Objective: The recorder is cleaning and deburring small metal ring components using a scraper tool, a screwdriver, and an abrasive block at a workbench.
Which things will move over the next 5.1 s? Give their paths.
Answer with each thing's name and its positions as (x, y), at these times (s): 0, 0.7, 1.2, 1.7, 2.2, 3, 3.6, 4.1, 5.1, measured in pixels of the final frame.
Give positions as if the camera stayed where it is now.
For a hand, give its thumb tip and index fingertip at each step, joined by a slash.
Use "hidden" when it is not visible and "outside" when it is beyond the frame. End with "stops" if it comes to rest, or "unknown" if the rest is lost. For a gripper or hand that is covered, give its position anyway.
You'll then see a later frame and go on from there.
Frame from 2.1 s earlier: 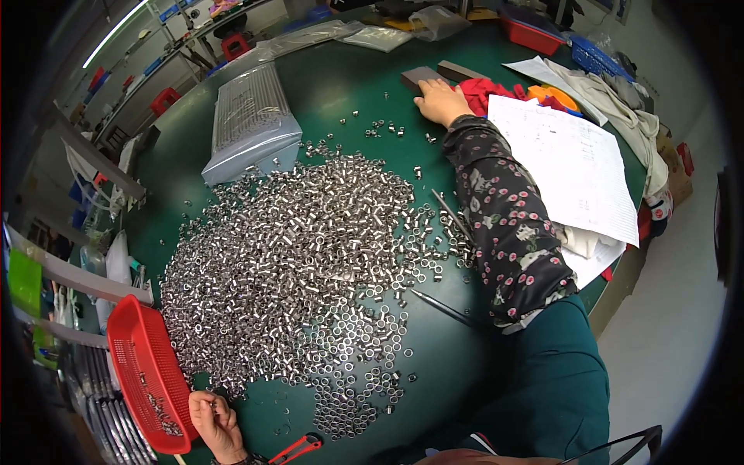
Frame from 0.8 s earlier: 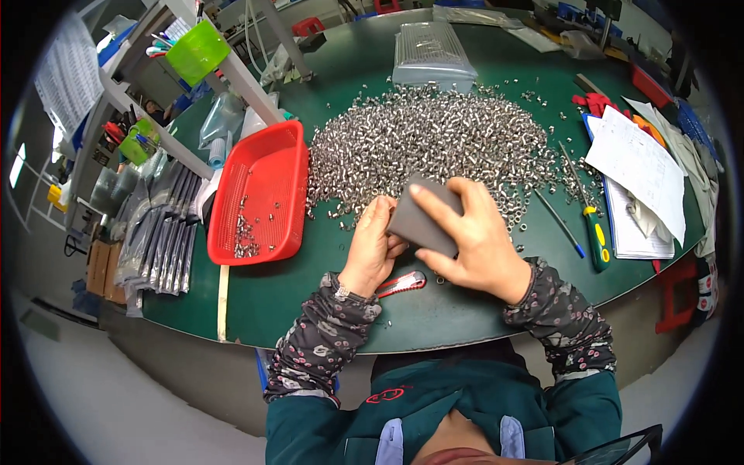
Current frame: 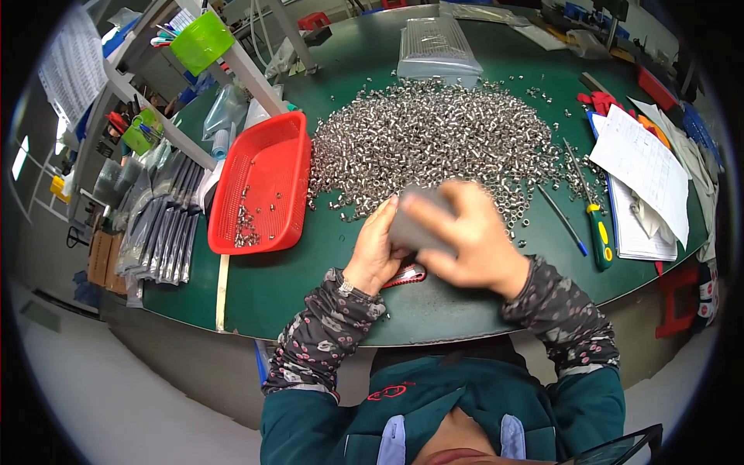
dark gray abrasive block: (423, 223) (461, 181) (453, 195) (425, 222) (433, 211) (442, 210) (457, 192) (455, 194) (479, 177)
red utility knife: (402, 276) (402, 276) (402, 276) (402, 276) (402, 276) (402, 276) (402, 276) (402, 276) (386, 281)
small metal ring: (395, 212) (394, 211) (397, 207) hidden hidden (402, 211) (400, 212) (397, 209) (382, 202)
left hand: (391, 196)/(403, 208) (384, 200)/(396, 215) (386, 204)/(393, 204) (392, 210)/(392, 212) (393, 211)/(396, 213) (391, 209)/(397, 209) (394, 211)/(400, 210) (387, 207)/(394, 207) (374, 203)/(379, 199)
right hand: (438, 234)/(428, 184) (461, 207)/(461, 163) (455, 221)/(450, 174) (438, 246)/(425, 197) (439, 243)/(428, 194) (443, 240)/(437, 191) (460, 216)/(458, 171) (458, 220)/(454, 176) (412, 292)/(407, 277)

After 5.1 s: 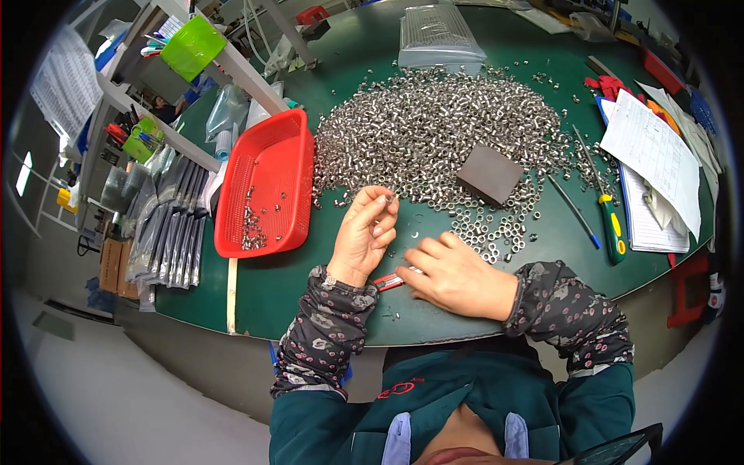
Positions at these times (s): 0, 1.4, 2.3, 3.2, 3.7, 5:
red utility knife: (395, 279) (447, 203) (443, 206) stops
small metal ring: (389, 198) (389, 200) (388, 204) (387, 206) (385, 205) (391, 216)
left hand: (382, 199)/(386, 195) (377, 199)/(384, 196) (379, 198)/(387, 203) (379, 196)/(386, 206) (374, 193)/(385, 210) (387, 199)/(383, 226)
right hand: (423, 288)/(417, 274) (473, 209)/(469, 200) (470, 215)/(464, 196) (471, 218)/(465, 197) (471, 216)/(467, 196) (475, 214)/(469, 195)

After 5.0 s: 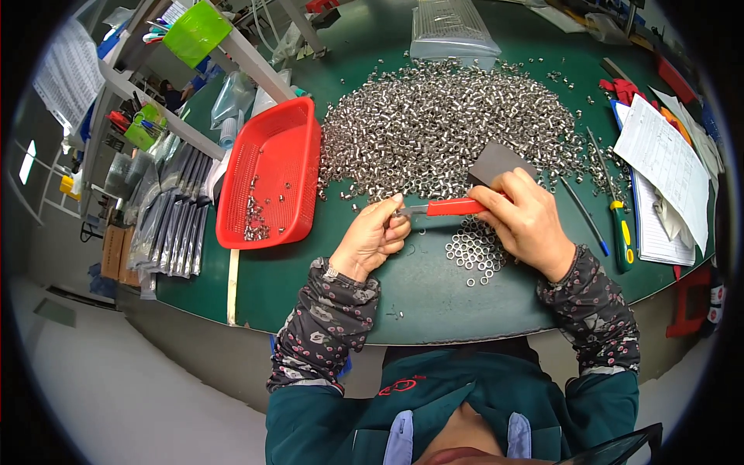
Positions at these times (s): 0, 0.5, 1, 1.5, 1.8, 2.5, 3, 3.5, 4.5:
red utility knife: (457, 207) (472, 177) (472, 181) (470, 187) (462, 199) (459, 201) (457, 203) (456, 205) (461, 200)
small metal ring: hidden hidden (377, 199) (396, 193) (397, 190) (400, 195) (398, 199) (397, 203) (396, 197)
left hand: (395, 193)/(390, 220) (373, 189)/(382, 200) (386, 202)/(380, 197) (388, 192)/(388, 193) (388, 191)/(396, 185) (387, 192)/(399, 189) (388, 193)/(398, 194) (390, 190)/(400, 203) (386, 188)/(397, 197)
right hand: (486, 213)/(481, 193) (499, 190)/(497, 173) (498, 193)/(496, 177) (494, 200)/(494, 182) (487, 209)/(485, 191) (481, 212)/(481, 195) (481, 214)/(479, 197) (481, 215)/(479, 197) (484, 209)/(483, 192)

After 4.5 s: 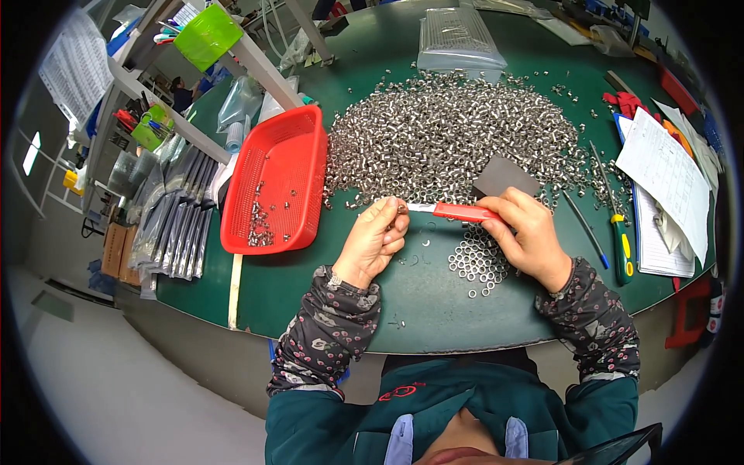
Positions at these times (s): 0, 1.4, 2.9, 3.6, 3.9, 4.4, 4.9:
red utility knife: (465, 213) (461, 215) (463, 218) (482, 185) (481, 184) (475, 195) (471, 203)
small metal ring: hidden hidden hidden hidden (448, 256) (400, 215) (398, 207)
left hand: (391, 199)/(402, 209) (393, 206)/(404, 202) (393, 205)/(402, 203) (437, 260)/(441, 247) (445, 266)/(442, 250) (394, 211)/(396, 206) (390, 205)/(398, 201)
right hand: (487, 222)/(488, 206) (485, 224)/(483, 206) (485, 228)/(485, 211) (505, 200)/(506, 184) (503, 198)/(504, 182) (500, 206)/(499, 194) unknown

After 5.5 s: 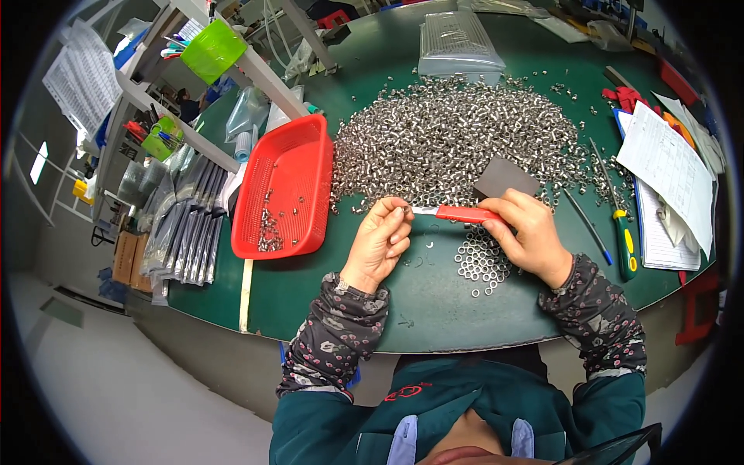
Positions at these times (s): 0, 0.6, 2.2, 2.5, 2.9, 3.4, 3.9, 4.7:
small metal ring: (408, 209) (407, 214) (406, 217) (407, 217) (407, 220) (406, 227) (410, 238) (412, 231)
left hand: (397, 211)/(401, 205) (398, 211)/(405, 207) (396, 206)/(407, 214) (396, 205)/(407, 215) (396, 205)/(407, 218) (400, 211)/(403, 230) (410, 223)/(407, 238) (410, 221)/(410, 236)

